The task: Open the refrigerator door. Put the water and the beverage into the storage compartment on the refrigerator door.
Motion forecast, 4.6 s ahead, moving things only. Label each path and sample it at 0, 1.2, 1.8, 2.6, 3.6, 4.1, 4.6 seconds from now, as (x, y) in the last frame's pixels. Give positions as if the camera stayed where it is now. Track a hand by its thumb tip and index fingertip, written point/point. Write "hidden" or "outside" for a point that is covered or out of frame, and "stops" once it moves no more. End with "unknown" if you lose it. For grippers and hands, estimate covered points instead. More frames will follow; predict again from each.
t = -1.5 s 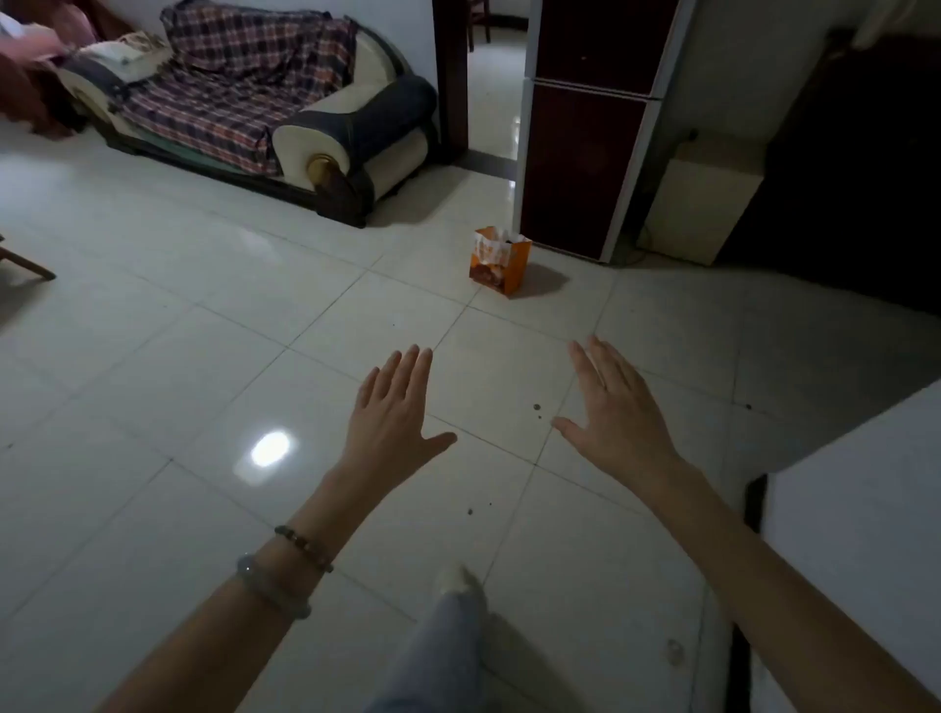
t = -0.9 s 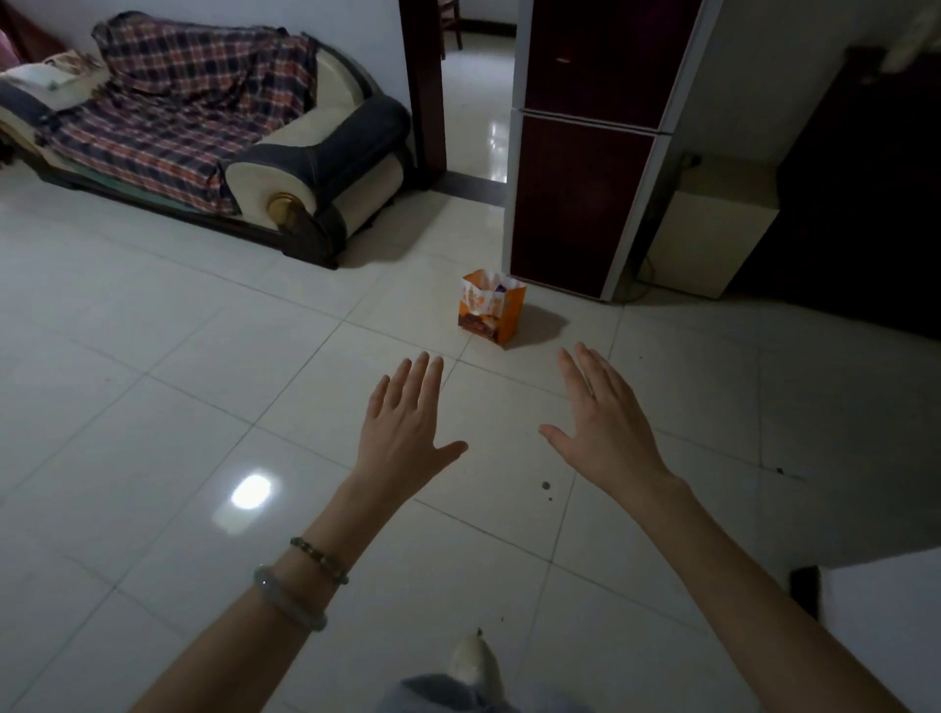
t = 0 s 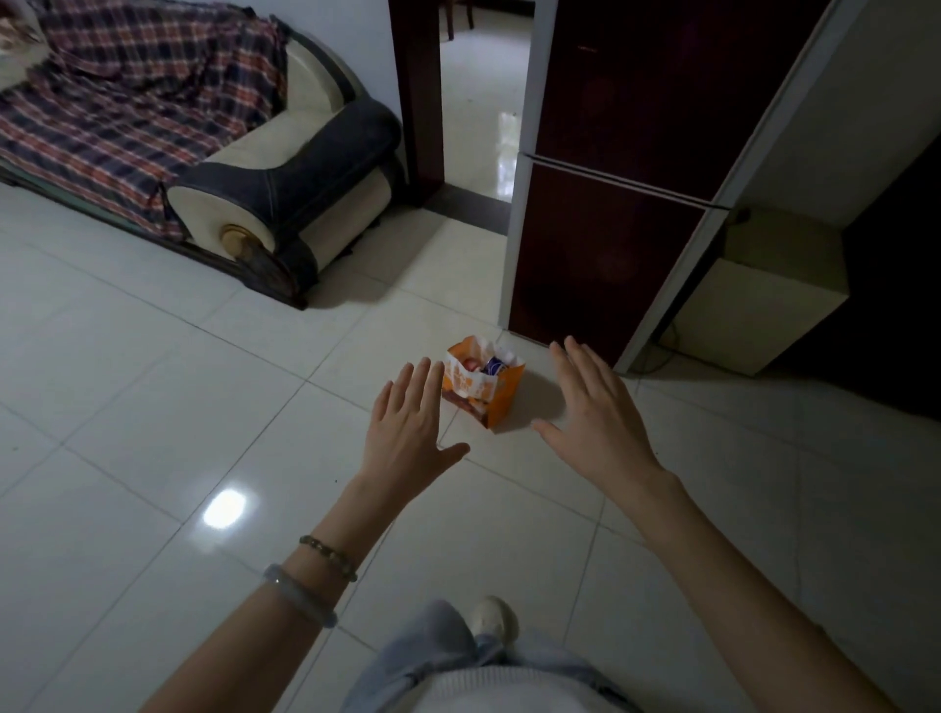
dark red upper refrigerator door: (669, 85) (669, 85) (669, 85) outside outside outside outside
left hand: (473, 438)/(435, 354) (493, 158)/(486, 101) (542, 24)/outside outside (535, 39)/outside (582, 122)/(600, 24) (673, 177)/(732, 94)
right hand: (531, 418)/(554, 335) (514, 150)/(537, 106) (569, 18)/outside outside (549, 10)/outside (601, 85)/(624, 1) (744, 145)/(817, 53)

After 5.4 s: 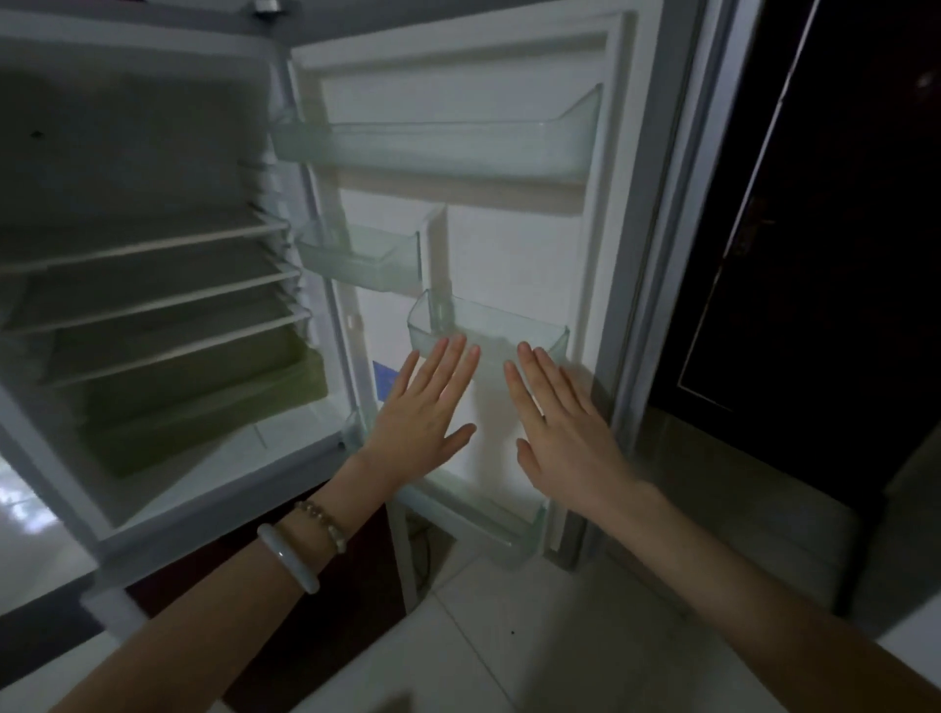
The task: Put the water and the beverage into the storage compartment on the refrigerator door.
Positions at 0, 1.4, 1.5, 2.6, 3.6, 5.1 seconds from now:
dark red upper refrigerator door: (470, 279) (494, 230) stops
left hand: (475, 423)/(468, 350) (563, 335)/(556, 280) (562, 338)/(555, 281) outside/(121, 709) outside outside
right hand: (526, 445)/(516, 367) (596, 335)/(591, 277) (592, 338)/(588, 282) (265, 680)/(203, 628) outside outside

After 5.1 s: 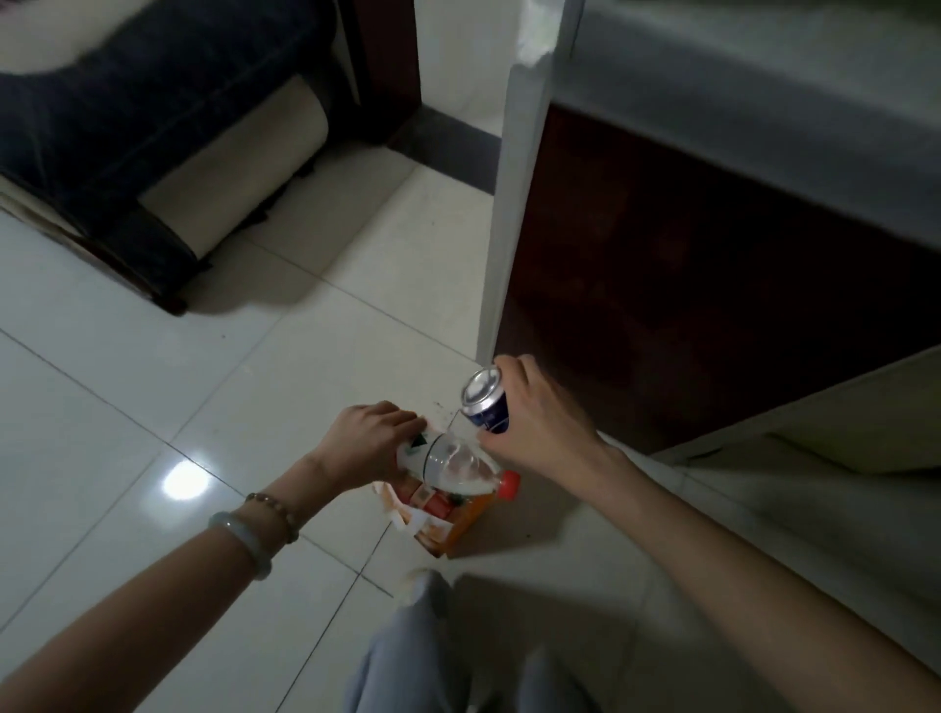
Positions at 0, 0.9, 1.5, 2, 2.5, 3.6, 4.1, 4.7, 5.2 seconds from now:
red-capped water bottle: (448, 465) outside hidden hidden outside outside stops

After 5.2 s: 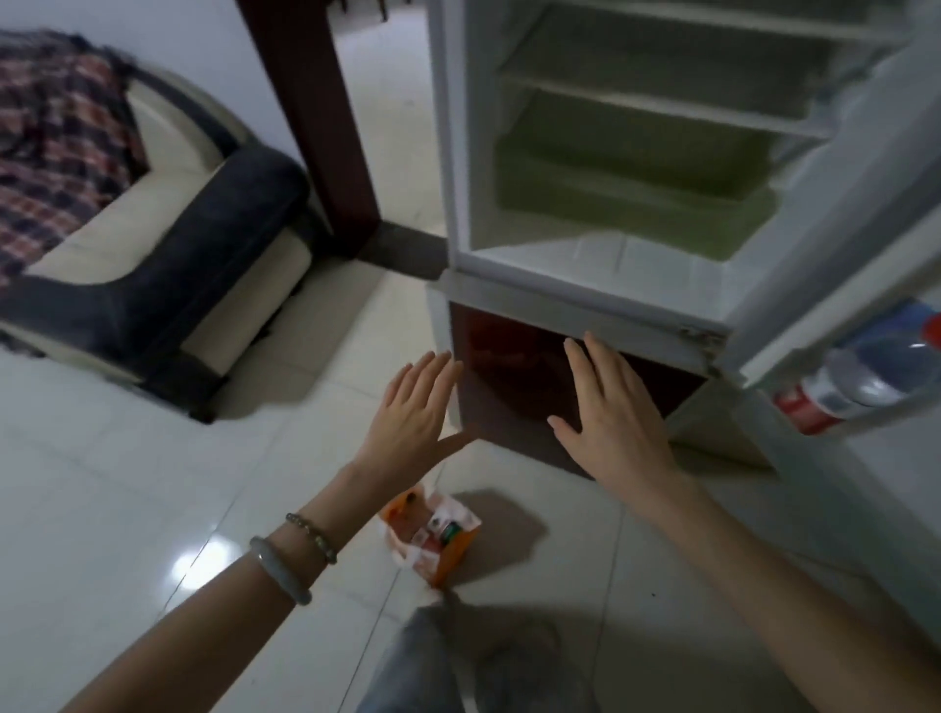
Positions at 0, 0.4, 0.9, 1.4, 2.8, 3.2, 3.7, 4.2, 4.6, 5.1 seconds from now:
red-capped water bottle: hidden hidden (431, 520) (431, 520) hidden (432, 521) (460, 522) (468, 525) (469, 523) (463, 513)
green-capped water bottle: (448, 531) (448, 531) (448, 531) (448, 531) (448, 531) (448, 531) (448, 531) (447, 532) (435, 517) (418, 505)
left hand: (476, 434)/(453, 364) (385, 463)/(374, 408) (391, 516)/(378, 481) (420, 505)/(417, 480) (395, 559)/(392, 512) (395, 551)/(389, 507) (440, 518)/(437, 514) (446, 514)/(441, 521) (445, 522)/(427, 507) (431, 517)/(413, 489)
right hand: (556, 430)/(575, 351) (455, 463)/(466, 401) (440, 506)/(447, 468) (438, 508)/(437, 485) (399, 539)/(402, 523) (421, 523)/(431, 498) (447, 526)/(460, 501) (458, 529)/(471, 506) (457, 527)/(470, 502) (450, 518)/(465, 490)

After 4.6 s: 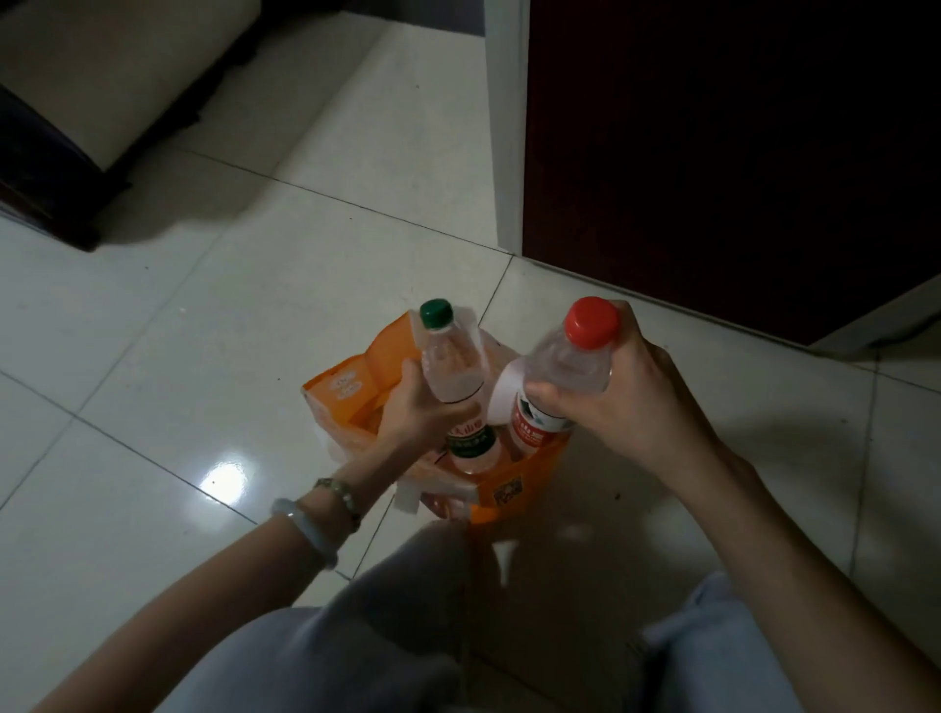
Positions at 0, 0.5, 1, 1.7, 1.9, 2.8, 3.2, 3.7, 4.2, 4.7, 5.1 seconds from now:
red-capped water bottle: (559, 382) (563, 301) hidden hidden hidden hidden hidden hidden hidden hidden hidden
green-capped water bottle: (457, 385) (384, 276) hidden hidden hidden hidden hidden hidden hidden hidden hidden
left hand: (482, 400)/(441, 367) (432, 330)/(374, 241) unknown
right hand: (524, 388)/(566, 317) (508, 303)/(572, 208) unknown

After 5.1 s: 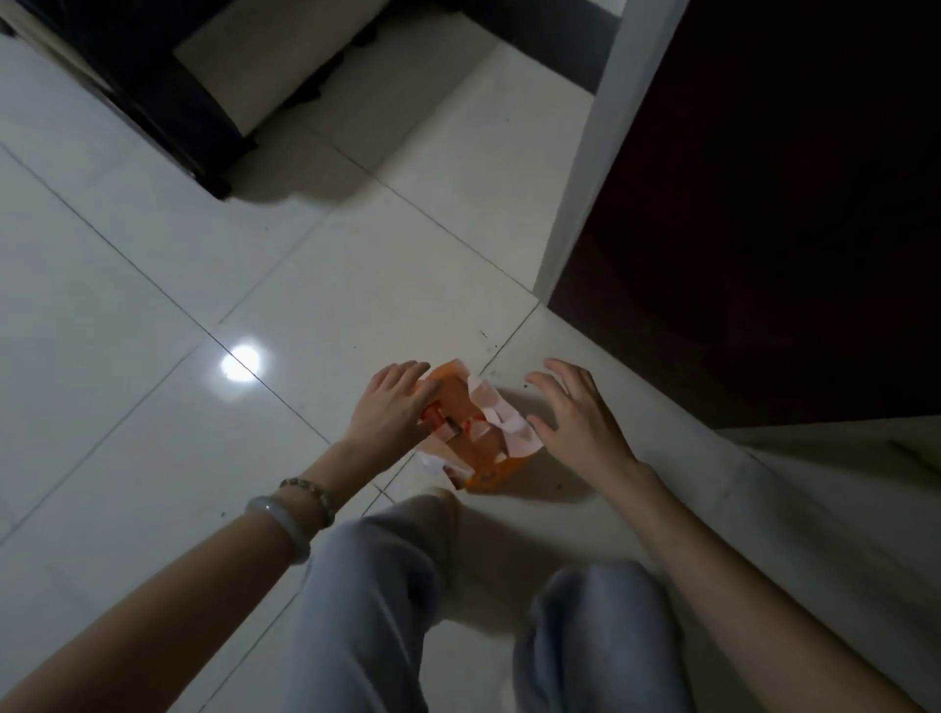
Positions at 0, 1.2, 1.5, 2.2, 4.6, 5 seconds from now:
white-capped water bottle: (479, 431) (479, 431) (484, 428) (476, 432) (528, 430) (530, 438)
red-capped water bottle: (441, 425) (441, 425) (441, 425) (441, 425) (463, 428) (435, 401)
left hand: (436, 423)/(442, 374) (433, 474)/(440, 452) (467, 436)/(486, 419) (447, 434)/(468, 403) (459, 431)/(481, 407) (449, 421)/(437, 367)
right hand: (532, 417)/(531, 378) (509, 422)/(491, 403) (517, 418)/(509, 404) (512, 412)/(499, 391) (508, 428)/(531, 375) (504, 412)/(535, 361)

